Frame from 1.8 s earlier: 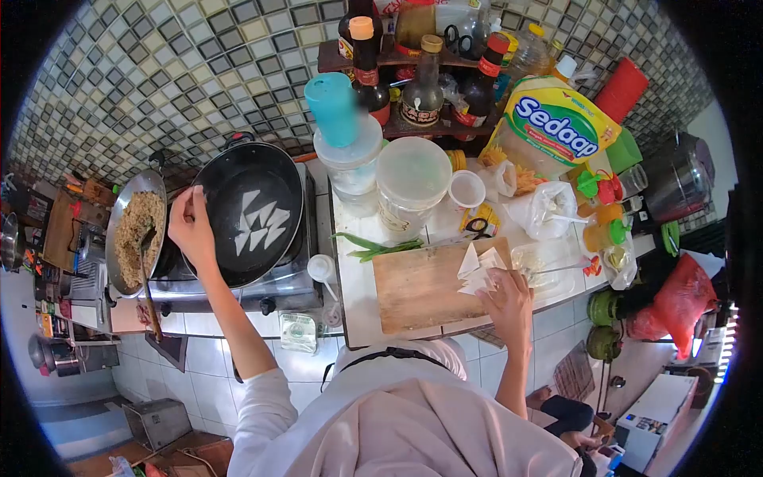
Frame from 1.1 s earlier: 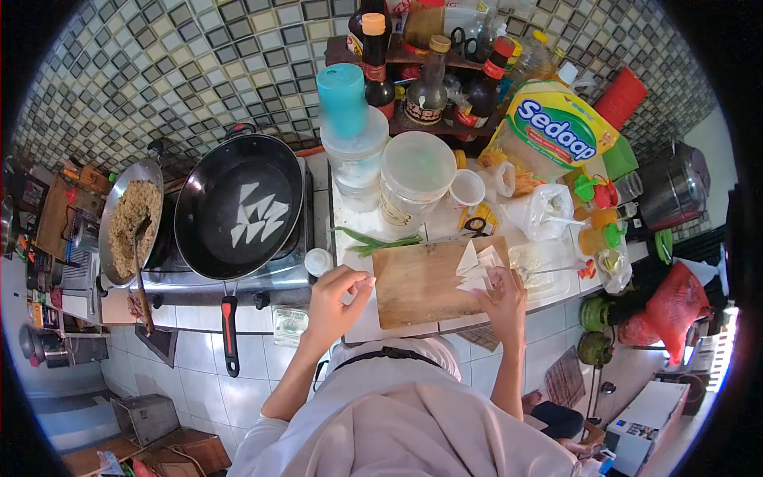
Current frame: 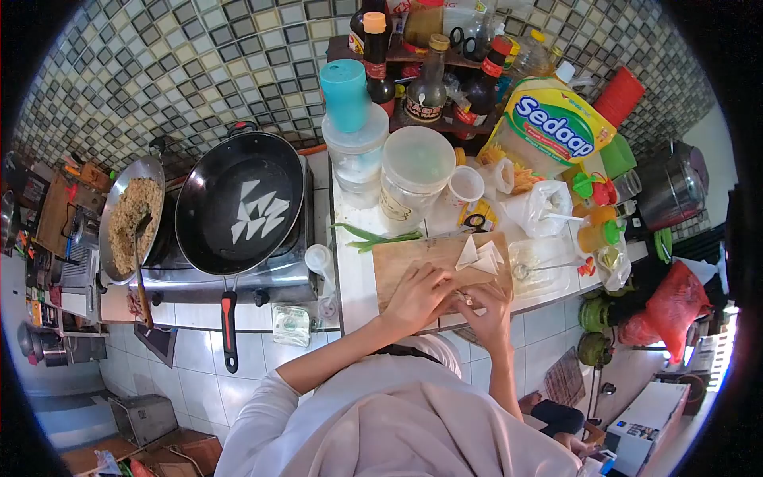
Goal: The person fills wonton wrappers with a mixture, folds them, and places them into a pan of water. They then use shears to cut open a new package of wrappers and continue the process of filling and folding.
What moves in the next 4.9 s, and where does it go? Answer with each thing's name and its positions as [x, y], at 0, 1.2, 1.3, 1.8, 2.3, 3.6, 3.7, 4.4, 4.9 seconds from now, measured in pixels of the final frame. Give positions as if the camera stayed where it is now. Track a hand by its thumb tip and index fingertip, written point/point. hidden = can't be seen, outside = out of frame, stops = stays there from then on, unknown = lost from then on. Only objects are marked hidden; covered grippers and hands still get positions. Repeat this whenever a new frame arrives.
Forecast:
folded triangular wonton: [466, 299] [215, 201] [212, 206] [213, 209] [210, 213] [219, 216] stops
folded triangular wonton: [486, 260] [486, 260] [486, 260] [486, 260] [486, 260] [486, 260] [486, 260] [482, 266] [482, 282]
left hand: [450, 302]/[456, 283] [211, 201]/[207, 198] [208, 207]/[202, 205] [206, 209]/[203, 210] [202, 213]/[201, 214] [358, 272]/[365, 278] [353, 269]/[359, 275] [372, 274]/[373, 279] [418, 293]/[412, 294]
right hand: [457, 305]/[464, 293] [439, 286]/[440, 279] [442, 284]/[444, 277] [440, 281]/[441, 274] [439, 280]/[441, 273] [503, 263]/[514, 243] [489, 265]/[504, 240] [478, 277]/[488, 262] [482, 291]/[490, 277]

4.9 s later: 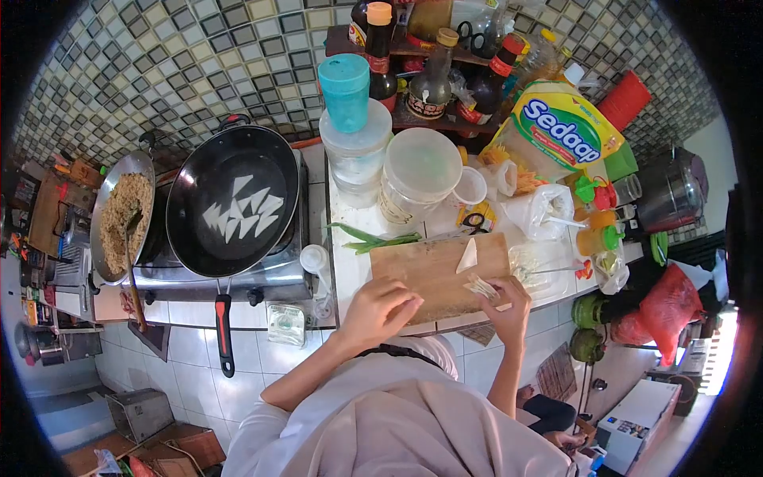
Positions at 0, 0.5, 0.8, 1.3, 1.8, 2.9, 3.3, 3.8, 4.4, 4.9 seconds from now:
folded triangular wonton: [482, 287] [446, 301] [430, 296] [292, 216] [215, 184] [210, 192] stops
folded triangular wonton: [467, 256] [467, 256] [467, 256] [467, 256] [467, 256] [467, 256] [464, 255] [392, 289] [320, 248] [248, 174]
left hand: [418, 302]/[411, 302] [426, 307]/[428, 291] [412, 303]/[413, 290] [276, 228]/[273, 224] [209, 184]/[204, 182] [176, 242]/[197, 238] [241, 252]/[259, 256] [402, 295]/[398, 275] [312, 255]/[307, 250] [242, 176]/[240, 172]
right hand: [482, 297]/[490, 283] [433, 308]/[440, 290] [419, 305]/[425, 286] [403, 292]/[408, 265] [397, 295]/[402, 271] [479, 253]/[494, 234] [459, 269]/[472, 248] [404, 303]/[412, 263] [395, 287]/[414, 246] [396, 287]/[407, 251]

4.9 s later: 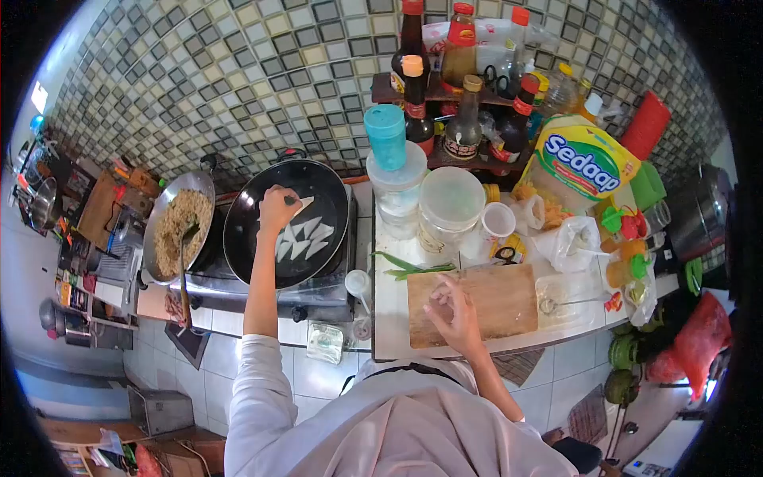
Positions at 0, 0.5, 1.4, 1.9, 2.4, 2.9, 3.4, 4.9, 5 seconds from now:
folded triangular wonton: [303, 203] [281, 215] [281, 215] [281, 215] [281, 215] [281, 215] [281, 215] hidden hidden
plastic package of wonton wrappers: hidden hidden [323, 340] [324, 342] [335, 341] [322, 342] [310, 340] [455, 327] [467, 316]
left hand: [298, 203]/[296, 200] [265, 191]/[264, 190] [328, 352]/[305, 331] [323, 358]/[311, 333] [314, 358]/[314, 358] [297, 352]/[302, 357] [279, 343]/[281, 353] [401, 321]/[401, 333] [415, 312]/[412, 324]
right hand: [428, 308]/[439, 276] [427, 307]/[436, 278] [341, 361]/[336, 346] [342, 376]/[346, 362] [339, 363]/[347, 364] [345, 345]/[341, 351] [326, 337]/[325, 346] [509, 324]/[502, 341] [511, 311]/[505, 326]

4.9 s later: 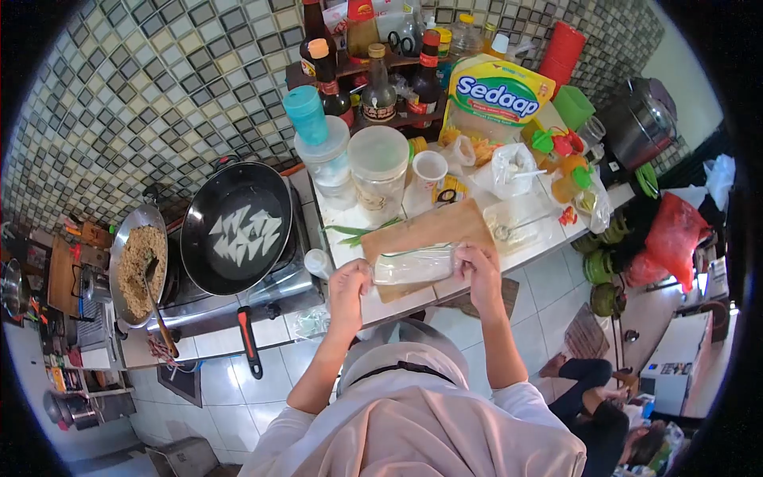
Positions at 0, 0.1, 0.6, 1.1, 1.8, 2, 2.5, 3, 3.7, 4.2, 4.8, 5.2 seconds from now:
plastic package of wonton wrappers: [414, 265] [422, 253] [420, 243] [422, 238] [428, 240] [427, 241] [420, 250] [435, 262] [433, 241] [430, 240] [428, 239] [438, 237]
left hand: [363, 274]/[366, 286] [374, 264]/[375, 276] [377, 250]/[375, 256] [403, 247]/[393, 241] [405, 257]/[398, 246] [402, 254]/[391, 238] [420, 255]/[390, 232] [435, 280]/[417, 248] [405, 245]/[404, 242] [394, 242]/[394, 244] [431, 241]/[423, 226] [426, 245]/[424, 238]
right hand: [464, 248]/[462, 266] [463, 239]/[463, 254] [448, 241]/[451, 229] [449, 237]/[455, 220] [464, 225]/[465, 224] [464, 222]/[461, 217] [429, 238]/[428, 210] [456, 244]/[439, 255] [461, 239]/[457, 226] [462, 226]/[465, 221] [441, 238]/[443, 235] [457, 192]/[452, 188]

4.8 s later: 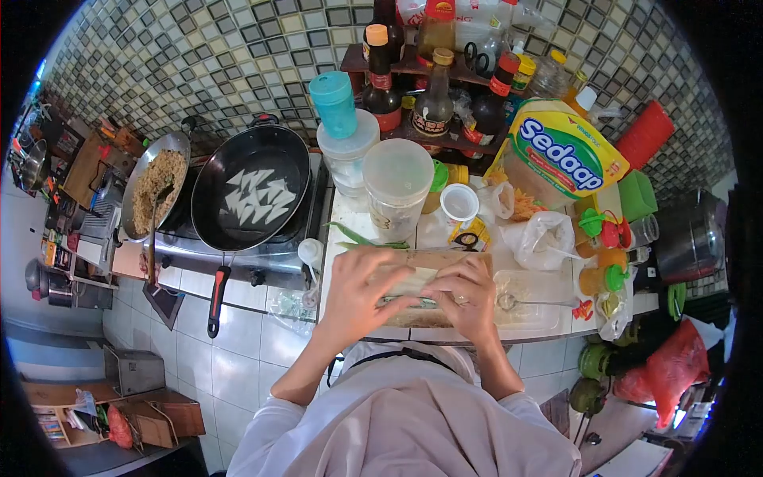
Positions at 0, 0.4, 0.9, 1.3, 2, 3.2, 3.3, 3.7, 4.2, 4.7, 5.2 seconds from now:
plastic package of wonton wrappers: [411, 287] [424, 289] [422, 289] [424, 288] [442, 295] [439, 301] [440, 301] [438, 301] [435, 302] stops
black-handled kitchen shears: [465, 240] [463, 242] [462, 239] [467, 235] [533, 297] [490, 294] [490, 294] [482, 295] [473, 292] [511, 303] [491, 298]
left hand: [412, 291]/[408, 273] [407, 292]/[407, 284] [408, 290]/[406, 283] [405, 289]/[407, 281] [449, 296]/[451, 283] [442, 297]/[449, 291] [445, 297]/[453, 291] [446, 299]/[454, 291] [450, 300]/[457, 293] [451, 282]/[451, 278] [452, 291]/[453, 286]
right hand: [428, 291]/[430, 289] [477, 242]/[473, 236] [475, 251]/[474, 238] [487, 243]/[485, 228] [539, 336]/[549, 289] [517, 317]/[518, 283] [515, 317]/[515, 283] [510, 317]/[514, 284] [502, 315]/[510, 279] [533, 331]/[546, 292] [518, 318]/[521, 283]

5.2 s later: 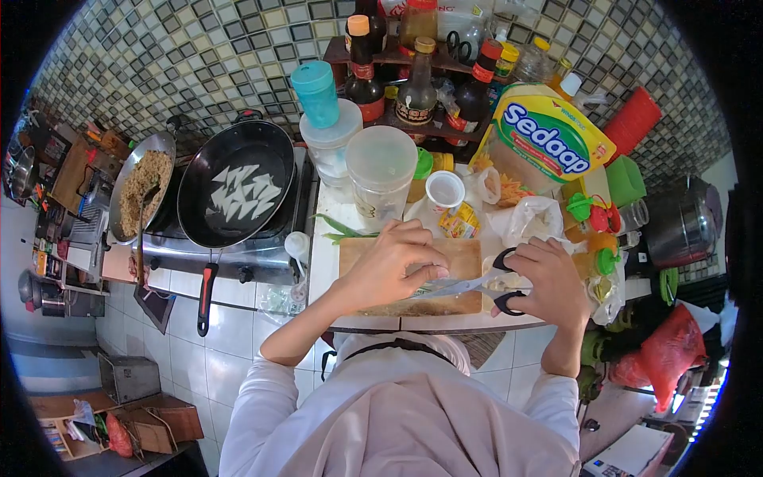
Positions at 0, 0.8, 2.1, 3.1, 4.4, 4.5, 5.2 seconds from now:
plastic package of wonton wrappers: [420, 286] [414, 295] [394, 292] [391, 290] [377, 291] [376, 286] [384, 293]
black-handled kitchen shears: [480, 283] [446, 290] [417, 289] [417, 285] [367, 323] [368, 323] [440, 282]
left hand: [440, 276]/[441, 271] [442, 287]/[441, 281] [391, 284]/[395, 275] [385, 272]/[389, 266] [405, 269]/[407, 262] [400, 260]/[404, 251] [383, 265]/[381, 254]
right hand: [509, 302]/[510, 266] [460, 312]/[470, 276] [436, 315]/[447, 276] [439, 312]/[451, 268] [401, 335]/[412, 303] [404, 336]/[411, 296] [454, 297]/[465, 267]

